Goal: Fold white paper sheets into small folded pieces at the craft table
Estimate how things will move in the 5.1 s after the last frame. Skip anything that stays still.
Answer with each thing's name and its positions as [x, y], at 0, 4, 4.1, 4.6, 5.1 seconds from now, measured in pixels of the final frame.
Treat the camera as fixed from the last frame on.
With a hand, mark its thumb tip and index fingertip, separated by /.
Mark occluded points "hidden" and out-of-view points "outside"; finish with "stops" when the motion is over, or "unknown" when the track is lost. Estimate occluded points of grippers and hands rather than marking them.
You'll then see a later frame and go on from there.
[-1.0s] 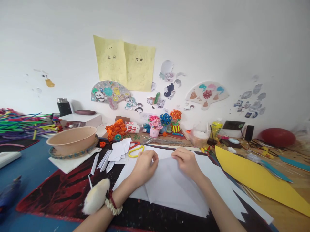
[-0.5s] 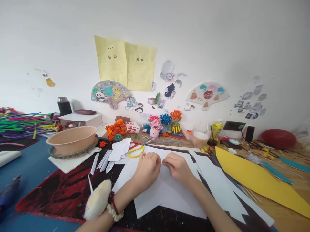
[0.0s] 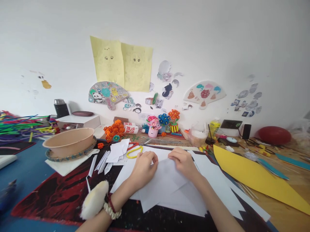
folded white paper sheet: [163, 180] [153, 186] [156, 180] stops
right hand: [173, 155]/[169, 161] [144, 215]/[133, 194] [158, 163]/[149, 153] [155, 162]/[157, 166] [157, 162]/[158, 168]

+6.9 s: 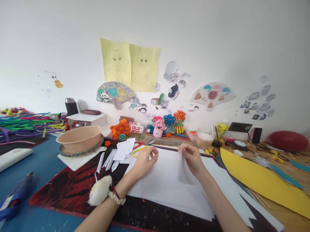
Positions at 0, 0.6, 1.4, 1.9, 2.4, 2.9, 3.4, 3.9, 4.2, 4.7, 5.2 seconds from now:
folded white paper sheet: [170, 166] [179, 160] [163, 179] [165, 180] [165, 182] [165, 182] [165, 182] [166, 182] [166, 182] [170, 177] [176, 163]
left hand: [156, 156]/[158, 155] [157, 154]/[155, 158] [160, 161]/[161, 162] [160, 164]/[161, 165] [161, 164]/[162, 166] [162, 166]/[163, 167] [161, 165]/[163, 167] [161, 164]/[163, 166] [161, 164]/[163, 167] [160, 162]/[162, 164] [150, 153]/[151, 156]
right hand: [181, 147]/[179, 153] [207, 139]/[191, 134] [165, 162]/[164, 166] [163, 164]/[162, 168] [164, 165]/[164, 169] [164, 165]/[163, 169] [163, 165]/[164, 169] [164, 164]/[164, 169] [164, 164]/[165, 169] [173, 158]/[171, 164] [183, 152]/[181, 156]

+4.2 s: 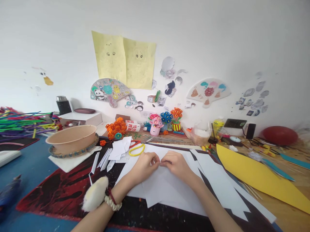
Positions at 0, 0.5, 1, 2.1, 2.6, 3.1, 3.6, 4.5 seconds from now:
folded white paper sheet: [162, 180] [166, 176] [173, 161] [161, 179] [163, 175] [162, 178] [161, 179] [169, 168]
left hand: [157, 163]/[159, 165] [156, 161]/[158, 163] [146, 152]/[148, 154] [157, 162]/[159, 164] [156, 160]/[158, 162] [156, 161]/[158, 163] [157, 162]/[159, 163] [151, 155]/[152, 158]
right hand: [160, 163]/[161, 167] [170, 156]/[167, 162] [179, 149]/[177, 153] [161, 161]/[160, 167] [166, 156]/[164, 161] [163, 159]/[162, 164] [160, 160]/[160, 166] [176, 150]/[174, 155]

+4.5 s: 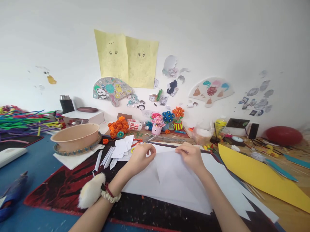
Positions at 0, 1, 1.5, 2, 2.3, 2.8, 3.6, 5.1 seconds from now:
folded white paper sheet: [171, 166] [162, 176] [163, 176] [170, 166] [167, 163] [175, 155] [156, 175] [154, 183]
left hand: [153, 154]/[154, 157] [159, 159]/[161, 161] [160, 159]/[161, 161] [154, 154]/[155, 156] [154, 152]/[158, 149] [162, 148]/[161, 153] [159, 157]/[157, 158] [162, 159]/[163, 160]
right hand: [178, 149]/[176, 154] [164, 158]/[163, 164] [165, 158]/[163, 164] [176, 149]/[174, 155] [175, 148]/[175, 152] unknown

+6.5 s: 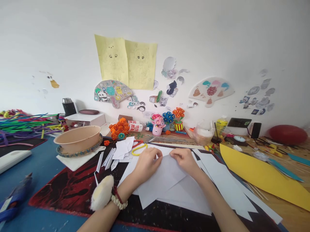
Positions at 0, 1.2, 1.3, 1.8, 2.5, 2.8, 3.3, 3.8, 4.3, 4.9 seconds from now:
folded white paper sheet: [161, 179] [157, 176] [157, 176] [163, 174] [165, 156] [162, 172] [165, 162] [164, 166] [164, 157] [163, 155]
left hand: [159, 158]/[161, 160] [158, 157]/[160, 157] [158, 157]/[160, 158] [158, 157]/[160, 158] [154, 148]/[155, 145] [161, 155]/[161, 158] [156, 153]/[157, 143] [174, 162]/[168, 150] [169, 156]/[169, 148] [163, 153]/[167, 154]
right hand: [172, 154]/[170, 160] [169, 155]/[164, 160] [169, 155]/[164, 160] [176, 151]/[172, 155] [184, 146]/[179, 147] [176, 145]/[175, 140] [169, 148]/[170, 154] [167, 150]/[165, 153] [167, 152]/[169, 152] [167, 151]/[165, 150]

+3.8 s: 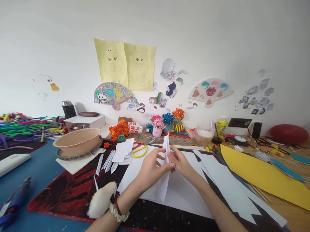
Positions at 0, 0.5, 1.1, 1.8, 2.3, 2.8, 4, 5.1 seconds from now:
folded white paper sheet: [165, 168] [164, 159] [163, 157] [162, 167] [165, 178] [163, 182] [164, 183] [166, 186]
left hand: [174, 164]/[168, 151] [169, 158]/[169, 150] [163, 155]/[167, 155] [149, 147]/[151, 151] [152, 150]/[156, 140] [158, 146]/[159, 144] [162, 154]/[161, 161] [158, 156]/[158, 161]
right hand: [167, 152]/[165, 155] [167, 154]/[169, 153] [167, 153]/[165, 151] [174, 146]/[175, 134] [169, 144]/[168, 143] [161, 144]/[161, 148] [162, 155]/[164, 161] [164, 155]/[164, 161]

